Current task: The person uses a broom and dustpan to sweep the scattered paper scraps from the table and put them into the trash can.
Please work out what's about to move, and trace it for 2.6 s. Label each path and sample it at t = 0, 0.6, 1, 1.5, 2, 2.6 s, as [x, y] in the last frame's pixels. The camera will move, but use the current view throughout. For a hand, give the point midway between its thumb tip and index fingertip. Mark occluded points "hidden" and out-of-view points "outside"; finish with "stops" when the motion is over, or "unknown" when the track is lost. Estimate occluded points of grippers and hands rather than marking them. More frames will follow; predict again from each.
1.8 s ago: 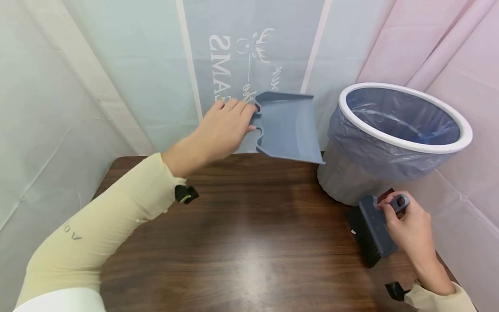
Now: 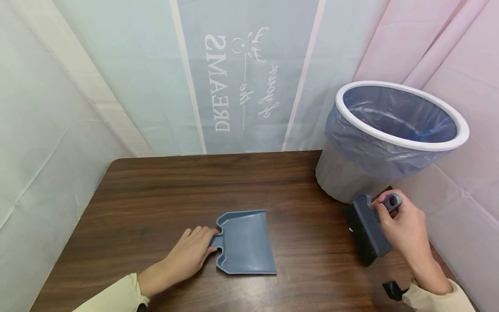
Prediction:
blue-gray dustpan: [245, 243] [253, 238] [257, 237] [258, 234] [256, 230] [256, 228]
blue-gray hand broom with black bristles: [370, 226] [331, 216] [286, 222] [276, 238] [271, 239] [270, 239]
left hand: [220, 242] [229, 237] [234, 236] [238, 235] [239, 232] [239, 230]
right hand: [384, 203] [339, 209] [296, 240] [267, 270] [257, 278] [257, 279]

